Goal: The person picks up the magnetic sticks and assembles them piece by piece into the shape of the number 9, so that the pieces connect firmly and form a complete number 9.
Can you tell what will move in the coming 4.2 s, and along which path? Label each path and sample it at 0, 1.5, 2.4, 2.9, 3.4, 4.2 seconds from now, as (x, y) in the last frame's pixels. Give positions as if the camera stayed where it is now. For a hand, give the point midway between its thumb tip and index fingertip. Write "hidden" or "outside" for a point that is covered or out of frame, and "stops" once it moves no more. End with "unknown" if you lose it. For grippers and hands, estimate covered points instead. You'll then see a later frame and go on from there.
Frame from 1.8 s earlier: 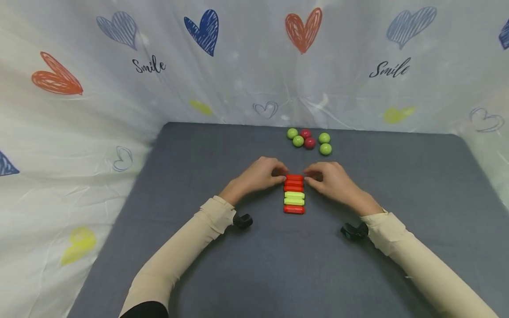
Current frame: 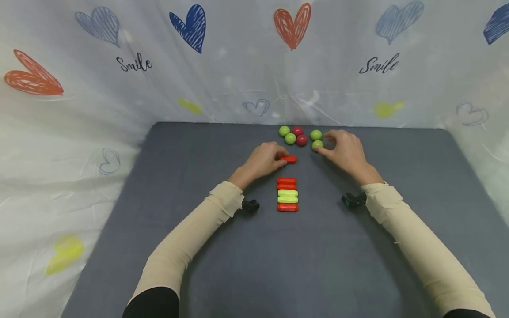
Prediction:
green magnetic ball: (317, 146) (305, 160) stops
green magnetic ball: (284, 131) (284, 131) (284, 131) (288, 133) (274, 135) (274, 160)
left hand: (287, 159) (289, 157) (277, 139) (289, 133) (274, 135) (274, 160)
right hand: (318, 144) (301, 159) stops

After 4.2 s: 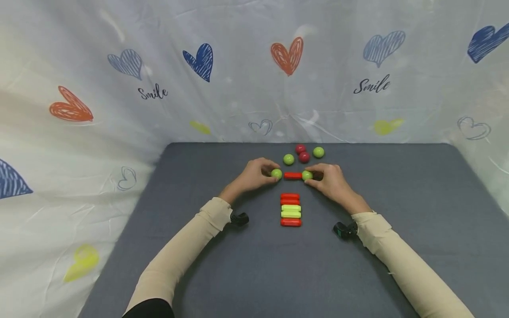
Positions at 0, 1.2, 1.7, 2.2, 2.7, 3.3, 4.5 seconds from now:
red magnetic stick: (290, 196) (290, 196) (290, 196) (292, 196) (285, 192) (274, 183) (278, 184)
left hand: (277, 174) (278, 173) (284, 186) (291, 195) (285, 193) (274, 181) (276, 181)
right hand: (304, 176) (302, 173) (303, 173) (303, 173) (303, 173) (303, 172) (317, 155)

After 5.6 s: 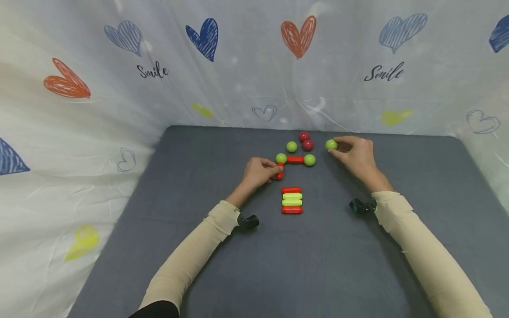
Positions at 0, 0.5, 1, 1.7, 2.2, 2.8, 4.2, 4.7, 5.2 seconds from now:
green magnetic ball: (331, 145) (298, 176) (281, 180) stops
left hand: (279, 169) (280, 167) (280, 166) (274, 173) (277, 180) stops
right hand: (330, 145) (296, 176) (279, 181) (280, 180) (280, 180) (281, 177) (291, 187) (295, 184) (294, 181)

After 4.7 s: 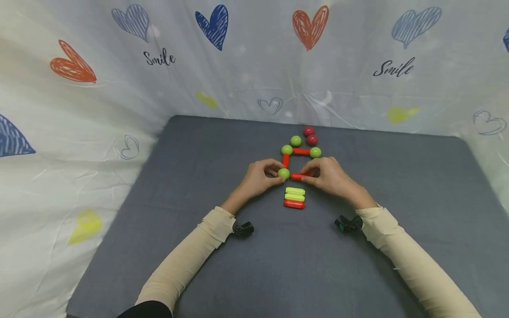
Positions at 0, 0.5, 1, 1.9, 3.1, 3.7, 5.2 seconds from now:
yellow-green magnetic stick: (295, 191) (295, 191) (295, 191) (295, 191) (294, 191) (296, 186) (322, 169)
left hand: (283, 174) (284, 174) (284, 174) (284, 174) (283, 174) (284, 174) (289, 148)
right hand: (299, 178) (298, 175) (300, 175) (318, 155) (292, 191) (294, 189) (321, 169)

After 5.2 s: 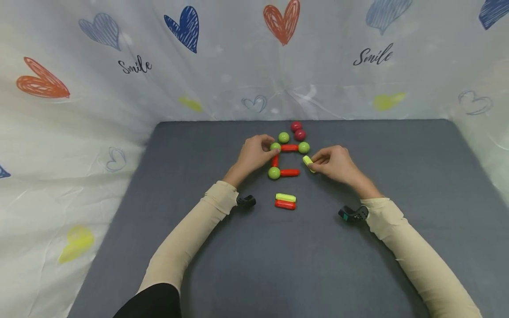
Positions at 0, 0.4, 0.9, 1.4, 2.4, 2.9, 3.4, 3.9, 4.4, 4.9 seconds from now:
dark red magnetic ball: (300, 135) (300, 135) (300, 135) (300, 135) (300, 135) (300, 135) (300, 135) (298, 136) (302, 134) (306, 164)
left hand: (276, 146) (276, 147) (275, 148) (273, 147) (274, 177) stops
right hand: (309, 165) (308, 163) (306, 162) (303, 162) (303, 162) (303, 162) (307, 151) (299, 131) (300, 134) (305, 165)

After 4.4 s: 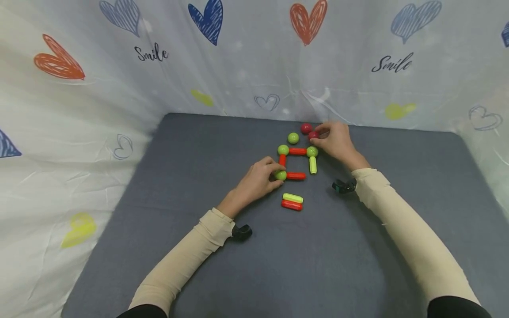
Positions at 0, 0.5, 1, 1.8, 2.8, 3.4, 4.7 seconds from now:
yellow-green magnetic stick: (293, 198) (293, 198) (293, 198) (293, 198) (293, 198) (293, 198) (305, 196)
dark red magnetic ball: (313, 136) (317, 166) (313, 180) stops
right hand: (312, 136) (316, 168) (310, 180) (315, 166) (310, 164) (314, 161) (303, 200)

